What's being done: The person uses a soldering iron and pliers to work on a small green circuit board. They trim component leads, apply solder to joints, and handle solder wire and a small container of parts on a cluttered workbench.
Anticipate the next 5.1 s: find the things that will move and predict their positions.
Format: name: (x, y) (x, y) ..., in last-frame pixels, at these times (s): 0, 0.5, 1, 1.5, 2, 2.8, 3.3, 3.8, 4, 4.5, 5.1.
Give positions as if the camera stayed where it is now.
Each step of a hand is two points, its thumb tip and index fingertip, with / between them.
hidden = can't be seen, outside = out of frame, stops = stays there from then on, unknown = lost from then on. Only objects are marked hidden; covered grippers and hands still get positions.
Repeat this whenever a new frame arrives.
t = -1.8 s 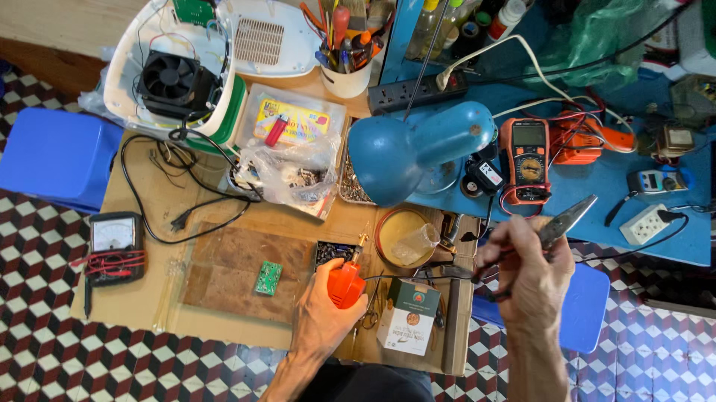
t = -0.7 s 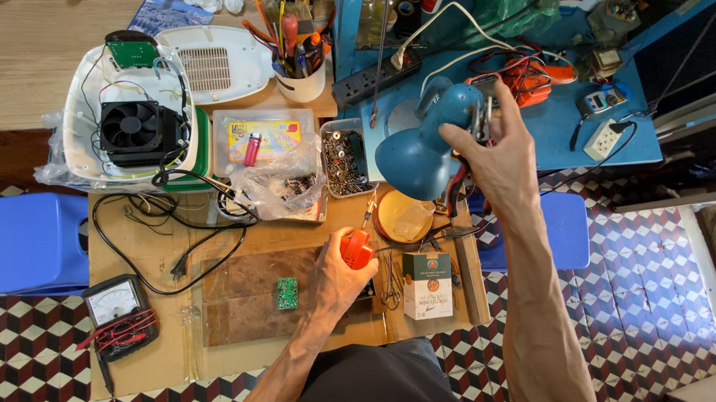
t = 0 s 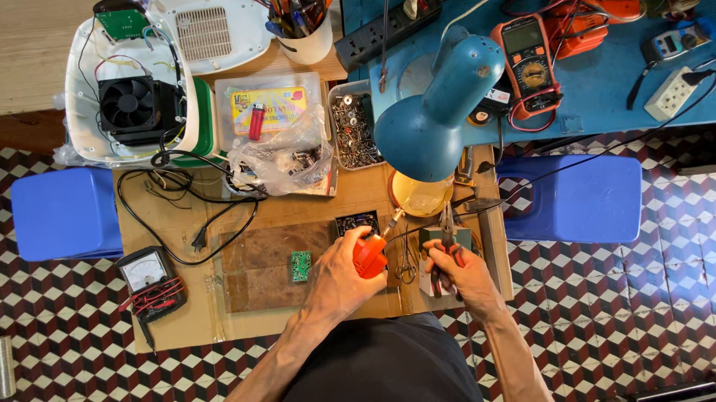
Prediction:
orange soldering gun: (370, 256) (371, 259) (374, 261) (381, 266) (378, 267) (377, 270) (380, 276) (378, 284) stops
red and black handled pliers: (447, 237) (414, 214) (416, 214) (425, 218) (425, 222) (418, 235) (424, 242) (431, 245) (433, 245) (423, 248) (420, 248)
left hand: (381, 273)/(367, 228) (386, 276)/(368, 232) (392, 280)/(371, 236) (399, 286)/(376, 238) (392, 283)/(369, 236) (390, 287)/(370, 238) (391, 296)/(374, 246) (390, 302)/(370, 254) stops
right hand: (433, 250)/(426, 244) (405, 231)/(400, 221) (403, 230)/(402, 229) (408, 227)/(405, 226) (413, 235)/(405, 239) (420, 247)/(419, 238) (426, 252)/(430, 253) (434, 254)/(432, 244) (435, 252)/(430, 244) (427, 257)/(420, 249) (421, 257)/(415, 250)

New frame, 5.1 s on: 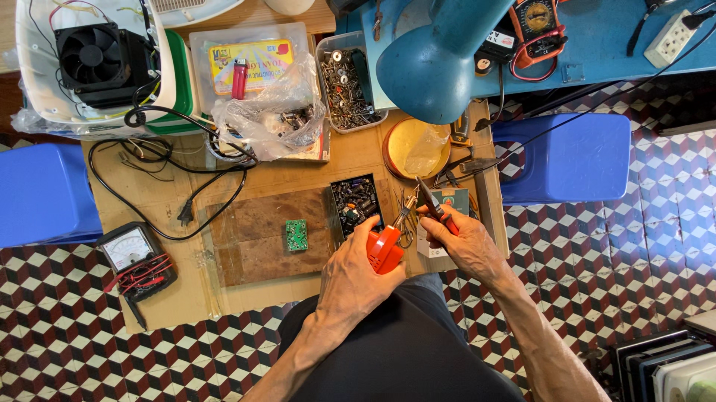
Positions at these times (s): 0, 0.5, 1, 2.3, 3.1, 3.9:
orange soldering gun: (385, 249) (385, 249) (383, 247) (385, 254) (357, 272) (299, 214)
red and black handled pliers: (434, 205) (434, 207) (437, 207) (439, 213) (593, 18) (593, 18)
left hand: (401, 266)/(373, 217) (397, 264)/(372, 216) (396, 263)/(369, 213) (398, 270)/(374, 217) (371, 272)/(341, 258) (304, 214)/(295, 198)
right hand: (427, 221)/(419, 215) (429, 221)/(428, 218) (433, 221)/(431, 219) (436, 228)/(433, 221) (430, 220)/(433, 220) outside

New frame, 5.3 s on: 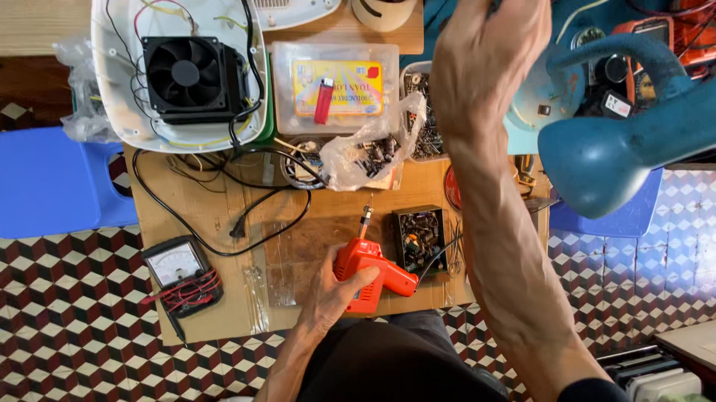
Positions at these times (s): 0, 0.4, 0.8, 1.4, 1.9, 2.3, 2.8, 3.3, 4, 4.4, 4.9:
orange soldering gun: (364, 271) (369, 309) (403, 349) (379, 359) (368, 343) (362, 345) (378, 321) (403, 271) (422, 258) (421, 211) (418, 204)
small dark green box of components: (421, 239) (421, 239) (421, 239) (411, 233) (484, 203) (476, 197) (467, 187) stops
thin metal file: hidden (500, 299) (469, 268) (427, 232) (495, 213) (487, 203) (493, 208) (454, 248) (481, 233) (483, 187) (483, 186)
left hand: (372, 270)/(360, 250) (373, 308)/(361, 288) (416, 354)/(386, 328) (390, 359)/(365, 336) (381, 344)/(354, 316) (373, 347)/(348, 319) (390, 329)/(367, 296) (416, 270)/(399, 253) (436, 271)/(413, 233) (439, 227)/(416, 190) (432, 217)/(411, 179)
right hand: outside (501, 262)/(482, 252) (460, 273)/(457, 273) (429, 243)/(430, 243) (487, 223)/(485, 226) (474, 211)/(475, 216) (487, 215)/(479, 213) (452, 263)/(455, 251) (485, 259)/(482, 244) (490, 208)/(490, 190) (487, 195)/(474, 194)

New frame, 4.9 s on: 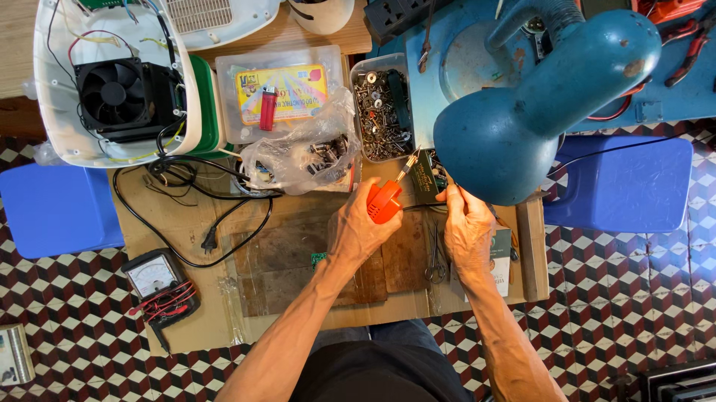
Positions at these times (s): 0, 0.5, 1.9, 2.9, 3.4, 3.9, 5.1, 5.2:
thin metal file: (450, 179) (433, 161) (422, 138) (418, 131) (423, 145) (423, 139) (439, 155) (436, 159)
right hand: (453, 188)/(443, 187) (447, 194)/(445, 171) (441, 178)/(438, 154) (438, 171)/(433, 145) (436, 178)/(432, 154) (444, 179)/(441, 156) (452, 188)/(451, 163) (449, 193)/(446, 168)

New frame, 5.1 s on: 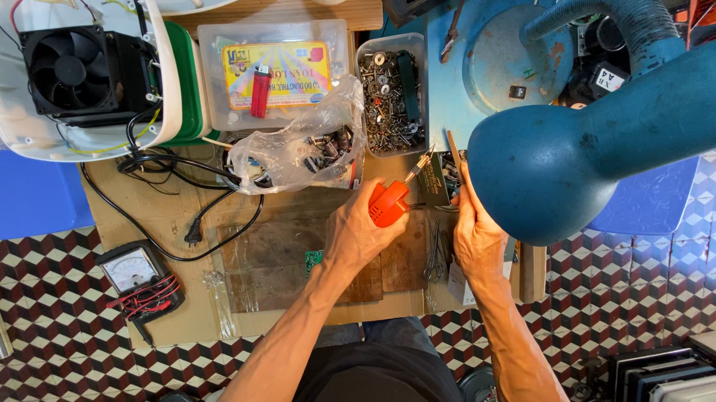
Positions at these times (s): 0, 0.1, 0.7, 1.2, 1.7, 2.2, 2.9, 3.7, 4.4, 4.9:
orange soldering gun: (388, 203) (391, 203) (390, 204) (391, 199) (389, 203) (405, 248) (383, 233) (386, 212) stops
thin metal file: (454, 153) (451, 158) (439, 150) (436, 127) (447, 139) (438, 209) (447, 188) (461, 163) (444, 148) (445, 134)
left hand: (406, 219)/(385, 179) (406, 218)/(384, 178) (405, 214)/(383, 176) (403, 209)/(380, 172) (401, 210)/(378, 178) (423, 281)/(380, 225) (409, 253)/(394, 238) (402, 227)/(383, 214) stops
right hand: (465, 191)/(466, 164) (461, 197)/(461, 169) (453, 183)/(453, 157) (448, 180)/(447, 154) (449, 183)/(462, 156) (425, 238)/(418, 226) (439, 216)/(421, 211) (468, 197)/(471, 175) (458, 185)/(455, 160) (455, 176)/(454, 151)

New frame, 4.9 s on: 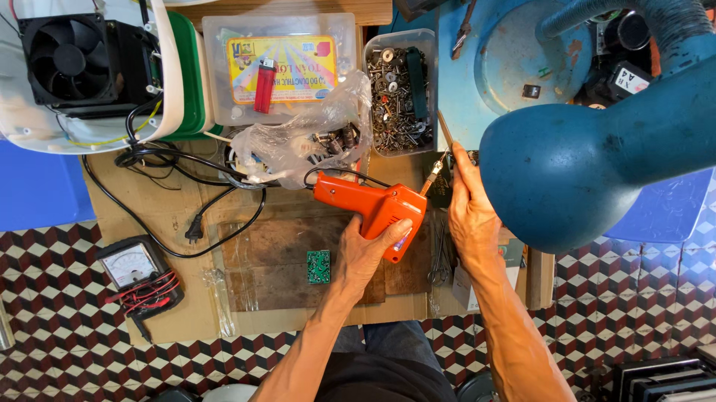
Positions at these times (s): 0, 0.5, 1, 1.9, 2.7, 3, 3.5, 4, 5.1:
orange soldering gun: (387, 212) (385, 212) (386, 213) (389, 219) (392, 222) (391, 223) (395, 222) (383, 219) (394, 334)
thin metal file: (446, 132) (443, 129) (457, 128) (437, 134) (444, 135) (453, 153) (451, 136) hidden hidden
left hand: (402, 228)/(384, 213) (405, 229)/(383, 212) (407, 228)/(382, 216) (421, 230)/(390, 213) (422, 231)/(401, 216) (419, 225)/(388, 207) (416, 220)/(381, 209) (416, 231)/(389, 212) (367, 322)/(402, 308)
right hand: (456, 175)/(456, 150) (461, 171)/(459, 148) (468, 169)/(467, 143) (453, 176)/(453, 149) (456, 176)/(456, 151) (464, 188)/(466, 165) (462, 174)/(462, 151) (480, 192)/(479, 178) (419, 292)/(419, 278)

